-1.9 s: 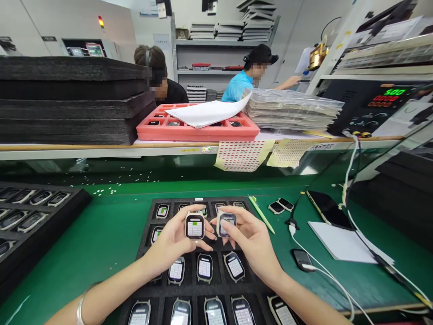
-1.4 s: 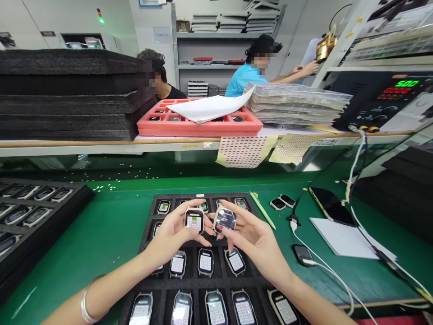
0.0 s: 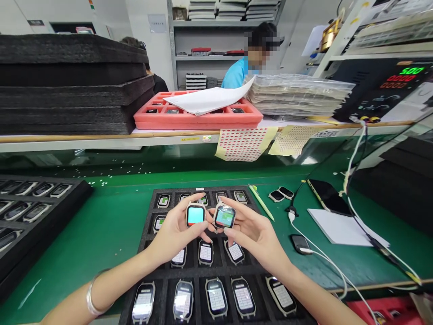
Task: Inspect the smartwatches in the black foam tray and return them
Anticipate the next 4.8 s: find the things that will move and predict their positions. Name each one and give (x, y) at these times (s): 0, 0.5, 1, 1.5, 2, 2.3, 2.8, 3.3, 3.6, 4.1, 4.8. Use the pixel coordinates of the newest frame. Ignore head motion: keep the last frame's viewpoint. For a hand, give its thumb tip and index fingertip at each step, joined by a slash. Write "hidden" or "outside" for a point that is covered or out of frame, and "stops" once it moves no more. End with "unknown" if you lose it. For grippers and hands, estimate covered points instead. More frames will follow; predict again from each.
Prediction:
black foam tray of smartwatches: (206, 247) (206, 247) (206, 247) (206, 247) (206, 247) (206, 247) (207, 242) (205, 223) stops
silver square smartwatch: (196, 215) (195, 219) (195, 220) (198, 220) (202, 221) (204, 217) (202, 202) stops
silver square smartwatch: (225, 216) (225, 219) (226, 220) (222, 211) (223, 215) (222, 215) (219, 201) stops
silver square smartwatch: (160, 252) (160, 252) (160, 252) (160, 252) (160, 252) (160, 252) (160, 252) (160, 252) (160, 252) (162, 224) (186, 200)
silver square smartwatch: (235, 251) (235, 251) (235, 251) (235, 251) (235, 251) (235, 251) (235, 251) (235, 251) (235, 251) (225, 222) (223, 200)
left hand: (210, 222)/(206, 194) (212, 234)/(207, 194) (212, 235)/(207, 196) (213, 234)/(206, 193) (217, 234)/(210, 193) (211, 228)/(210, 199) (169, 241)/(166, 211) (153, 232)/(155, 218) (163, 228)/(165, 217) (164, 230)/(168, 219) (200, 210)/(191, 190)
right hand: (225, 228)/(221, 198) (229, 230)/(223, 199) (229, 230)/(223, 199) (222, 222)/(217, 197) (225, 223)/(216, 202) (224, 223)/(216, 206) (264, 249)/(262, 223) (256, 226)/(252, 216) (236, 226)/(225, 215) (233, 230)/(222, 216) (226, 212)/(219, 189)

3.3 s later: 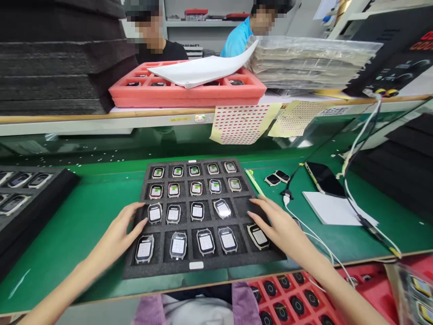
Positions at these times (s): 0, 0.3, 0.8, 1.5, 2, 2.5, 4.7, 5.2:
silver square smartwatch: (155, 213) (155, 213) (154, 213) (175, 191) (185, 201) (188, 206) hidden hidden
silver square smartwatch: (223, 209) (223, 209) (221, 208) (219, 189) (217, 190) (234, 200) hidden hidden
left hand: (145, 220)/(146, 206) (155, 216)/(157, 204) (156, 218)/(160, 206) (190, 200)/(180, 178) (198, 213)/(197, 176) (197, 218)/(201, 183) unknown
right hand: (252, 212)/(249, 201) (231, 211)/(220, 201) (228, 215)/(217, 202) (220, 200)/(213, 175) (218, 201)/(214, 175) (234, 192)/(228, 184) unknown

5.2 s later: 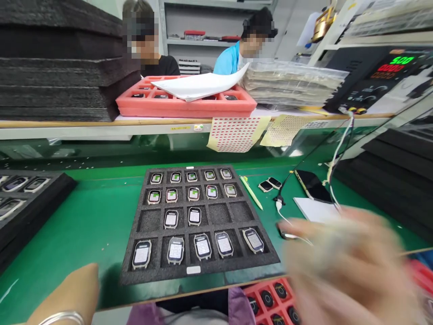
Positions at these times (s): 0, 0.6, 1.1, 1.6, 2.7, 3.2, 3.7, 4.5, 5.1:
silver square smartwatch: hidden (176, 205) (192, 221) (191, 218) (189, 218) (154, 214) hidden hidden hidden
silver square smartwatch: hidden (217, 220) (221, 222) (221, 223) (220, 235) (219, 213) hidden hidden hidden
silver square smartwatch: (171, 218) (171, 218) (171, 218) (171, 218) (171, 218) (171, 218) (171, 218) (168, 210) (181, 200)
silver square smartwatch: (194, 216) (194, 216) (194, 216) (194, 216) (194, 216) (194, 216) (194, 216) (195, 213) (210, 208)

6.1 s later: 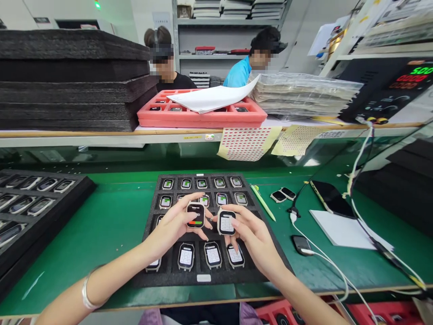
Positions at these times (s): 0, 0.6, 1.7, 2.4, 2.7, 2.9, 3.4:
silver square smartwatch: (227, 222) (236, 227) (230, 234) (228, 230) stops
left hand: (199, 211)/(206, 193) (199, 230)/(208, 196) (199, 234)/(209, 201) stops
right hand: (228, 218)/(222, 208) (237, 221)/(229, 210) (230, 242)/(224, 213) stops

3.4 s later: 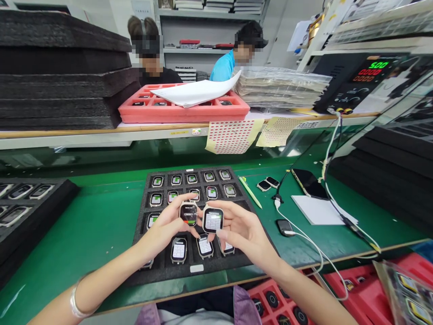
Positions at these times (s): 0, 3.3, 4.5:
silver square smartwatch: (213, 219) (218, 216) (224, 216)
right hand: (216, 229)/(209, 203) (223, 228)/(216, 197) (226, 224)/(221, 198)

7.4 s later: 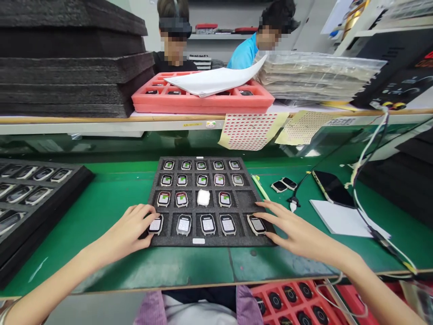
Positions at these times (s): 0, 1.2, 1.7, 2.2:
silver square smartwatch: (156, 224) (192, 208) (185, 200) (194, 206)
silver square smartwatch: (257, 224) (236, 226) (214, 220) (220, 219)
left hand: (151, 230)/(162, 221) (200, 225)/(199, 197) (194, 214)/(195, 185) (197, 212)/(202, 195)
right hand: (269, 229)/(254, 217) (251, 240)/(227, 210) (213, 232)/(213, 207) (225, 219)/(217, 202)

